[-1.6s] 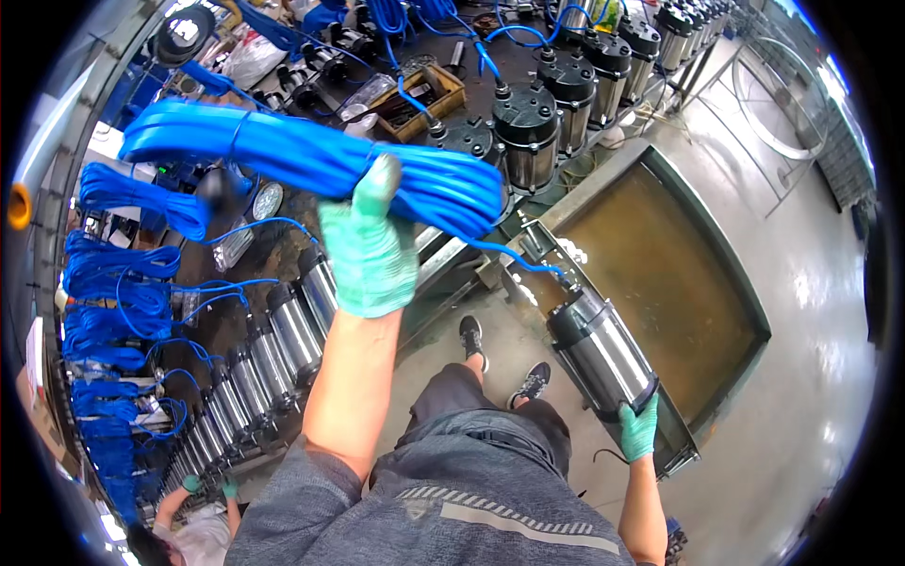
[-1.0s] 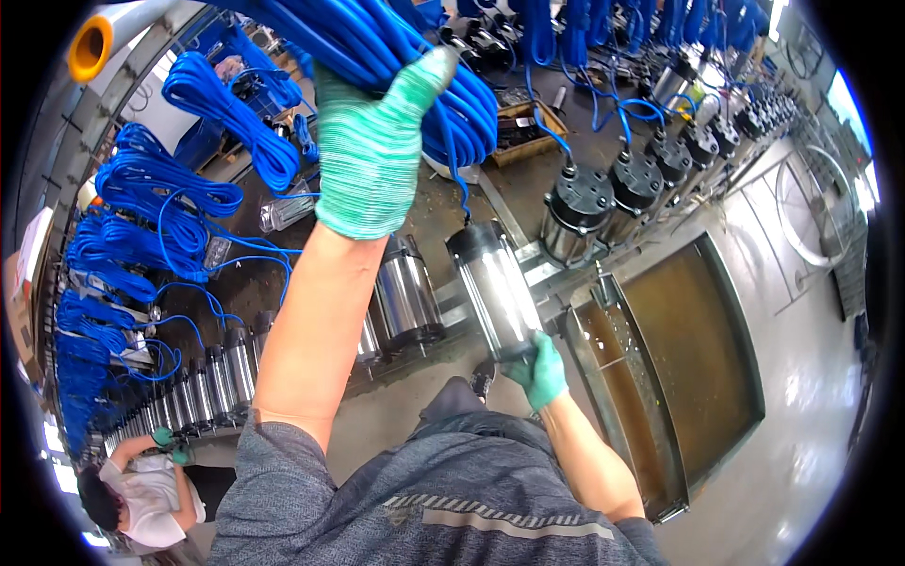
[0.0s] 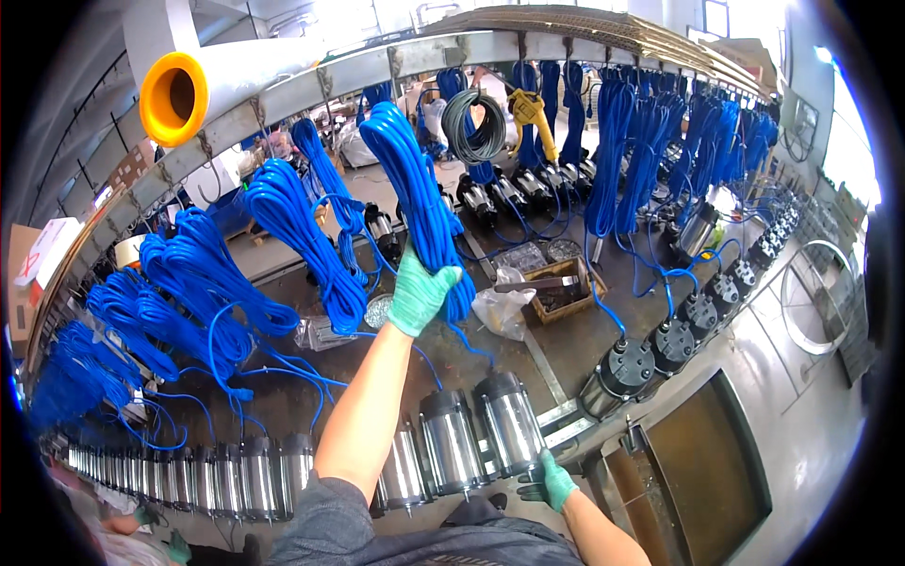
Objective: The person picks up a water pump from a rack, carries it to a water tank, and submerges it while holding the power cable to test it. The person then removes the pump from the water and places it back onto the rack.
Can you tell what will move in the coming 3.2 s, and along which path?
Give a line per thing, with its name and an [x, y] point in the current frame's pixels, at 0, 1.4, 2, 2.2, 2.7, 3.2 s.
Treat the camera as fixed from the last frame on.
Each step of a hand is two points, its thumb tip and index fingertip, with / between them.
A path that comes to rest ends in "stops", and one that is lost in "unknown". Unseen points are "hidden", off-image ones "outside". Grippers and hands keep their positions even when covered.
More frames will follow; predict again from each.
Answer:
coiled blue power cable: [420, 205] [435, 197] [422, 213] [423, 177] [422, 206] [410, 211]
left hand: [460, 267]/[441, 222] [447, 262]/[413, 232] [444, 280]/[441, 244] [434, 240]/[405, 225] [430, 272]/[401, 251] [575, 335]/[570, 334]
right hand: [547, 448]/[523, 467] [554, 453]/[536, 472] [547, 449]/[533, 465] [554, 450]/[539, 466] [615, 527]/[602, 533] outside

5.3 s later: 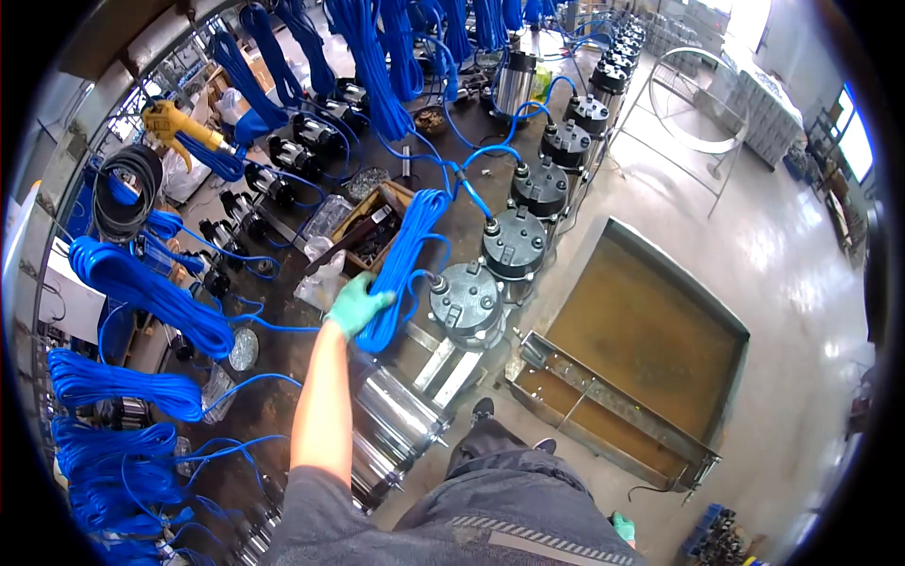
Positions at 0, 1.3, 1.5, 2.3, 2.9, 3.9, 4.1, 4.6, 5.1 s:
steel water pump with black ends: [467, 303] [514, 386] [520, 409] [593, 419] [597, 421] [591, 408] [588, 406] [592, 405] [576, 396]
coiled blue power cable: [402, 269] [444, 279] stops
small metal sleeve: hidden hidden hidden hidden hidden [693, 459] [689, 465] [647, 449] [649, 443]
left hand: [392, 294]/[380, 283] [460, 347]/[467, 387] [482, 356]/[480, 412] [542, 383]/[529, 387] [549, 432]/[540, 433] [563, 402]/[551, 373] [560, 402]/[548, 372] [565, 400]/[551, 373] [547, 385]/[536, 364]
right hand: [618, 511]/[609, 519] [606, 455]/[600, 459] [574, 402]/[548, 404] [650, 435]/[648, 444] [654, 435]/[651, 445] [688, 471]/[685, 476] [682, 473]/[677, 478] [647, 460]/[651, 448] [649, 452]/[651, 442]

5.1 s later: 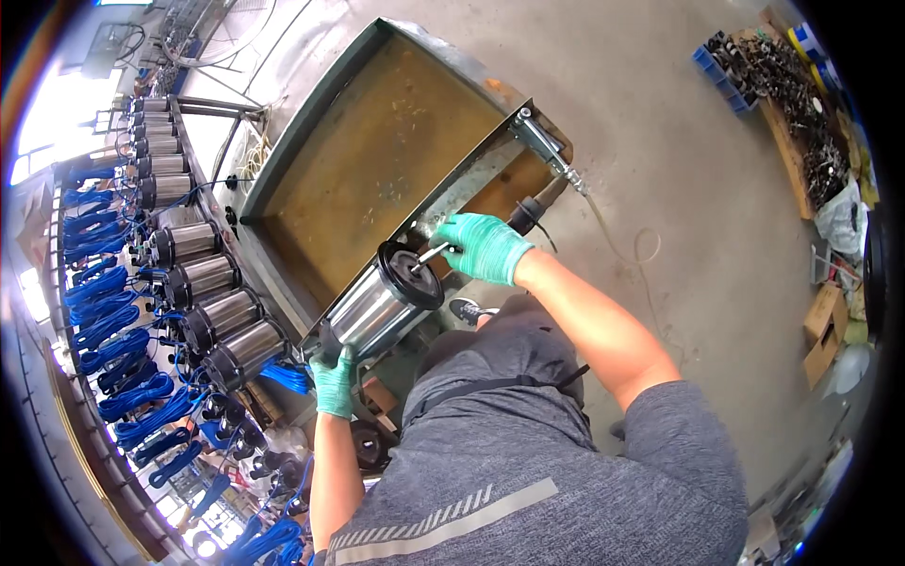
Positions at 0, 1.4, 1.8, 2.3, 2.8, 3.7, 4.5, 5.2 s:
steel water pump with black ends: [379, 303] [381, 300] [381, 300] [386, 301] [388, 292] [390, 291] stops
left hand: [347, 345]/[333, 343] [354, 341]/[335, 339] [353, 339]/[333, 337] [363, 338]/[336, 338] [368, 328]/[333, 331] [372, 325]/[345, 325] [380, 321]/[338, 327] [374, 331]/[340, 328]
right hand: [448, 253]/[439, 243] [439, 242]/[459, 246] [439, 239]/[463, 255] [445, 248]/[433, 233] [441, 237]/[447, 229] [444, 247]/[446, 217] [446, 229]/[477, 240] [544, 133]/[572, 126]

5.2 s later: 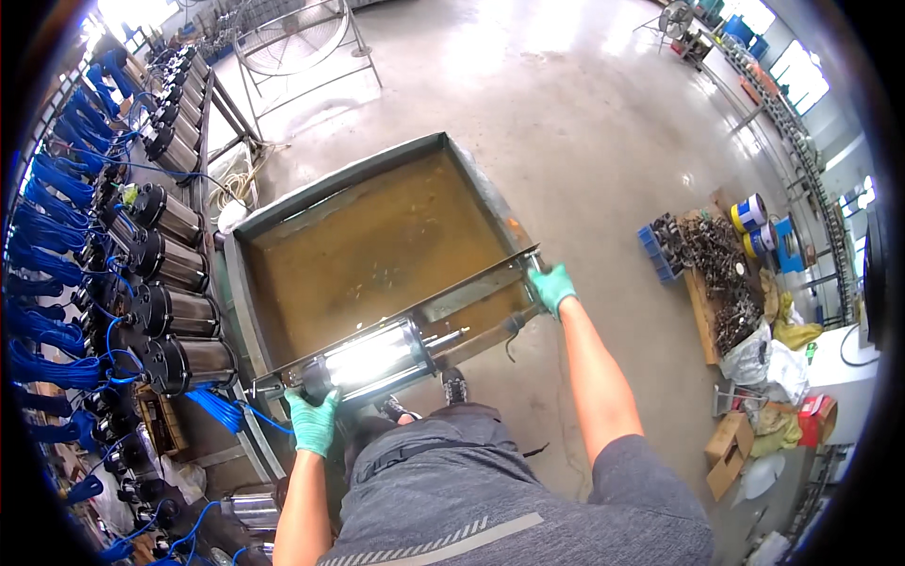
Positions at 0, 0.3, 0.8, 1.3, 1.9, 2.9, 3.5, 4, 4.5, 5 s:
metal air nozzle with hose: [539, 267] [520, 256] [455, 337] [451, 339] [480, 326] [530, 278] stops
metal T-handle wrench: [266, 388] [266, 388] [266, 388] [266, 388] [266, 388] [266, 388] [269, 389] [306, 392] stops
left hand: [337, 393]/[297, 380] [331, 394]/[304, 386] [334, 398]/[304, 388] [330, 397]/[302, 392] [335, 397]/[304, 387] [310, 395]/[296, 387] [275, 391]/[271, 388] [296, 384]/[309, 385] [307, 401]/[306, 381] [308, 399]/[308, 384]
right hand: [527, 269]/[545, 269] [510, 262]/[519, 261] [474, 316]/[466, 323] [470, 315]/[464, 323] [477, 319]/[474, 318] [416, 305]/[421, 294] [408, 320]/[410, 314] stops

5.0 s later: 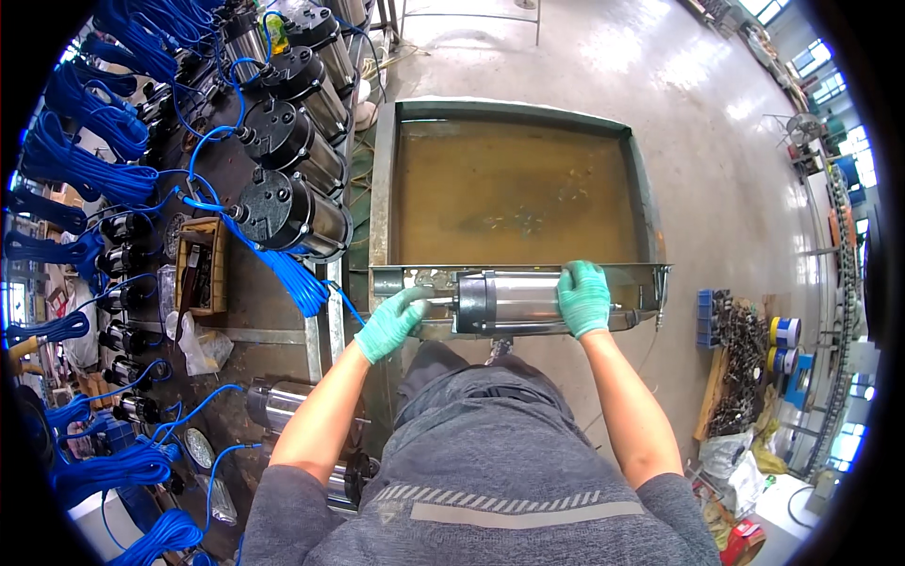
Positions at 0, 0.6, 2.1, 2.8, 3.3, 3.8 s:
steel water pump with black ends: [516, 301] [517, 301] [494, 298] stops
metal T-handle wrench: [434, 300] [429, 301] [409, 296] [422, 301] stops
left hand: [429, 309]/[427, 292] [430, 312]/[429, 285] [393, 273]/[407, 303] [417, 317]/[404, 317] [420, 303]/[420, 304] [419, 307]/[403, 302]

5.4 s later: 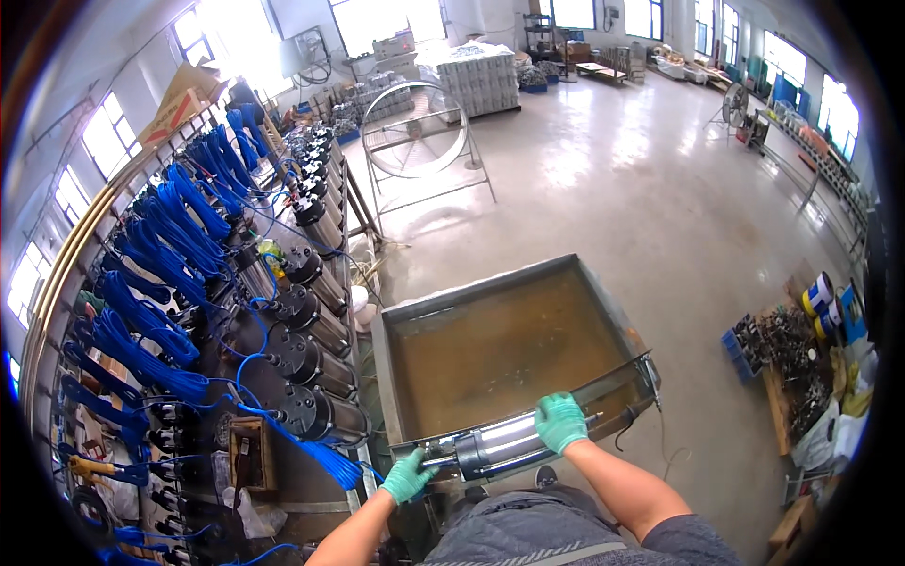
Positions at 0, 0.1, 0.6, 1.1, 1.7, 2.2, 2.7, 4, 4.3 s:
steel water pump with black ends: [506, 443] [505, 443] [507, 443] [508, 442] [501, 448] [504, 446] [503, 447] [529, 461] [529, 464]
metal air nozzle with hose: [649, 376] [649, 376] [649, 376] [649, 376] [649, 376] [653, 377] [553, 418] [428, 468] [430, 467]
metal T-handle wrench: [437, 461] [437, 462] [441, 460] [439, 462] [429, 463] [401, 462] hidden hidden hidden
left hand: [440, 467]/[431, 456] [439, 470]/[424, 471] [434, 456]/[443, 457] [439, 472]/[424, 468] [431, 471]/[418, 463] [407, 474]/[387, 459] [454, 462]/[442, 444] [415, 458]/[419, 467] [416, 458]/[419, 468]
right hand: [542, 410]/[545, 408] [542, 410]/[544, 409] [541, 410]/[544, 408] [543, 409]/[547, 407] [537, 412]/[542, 409] [653, 389]/[663, 389] [550, 456]/[553, 447] [543, 419]/[541, 409] [544, 418]/[539, 401]

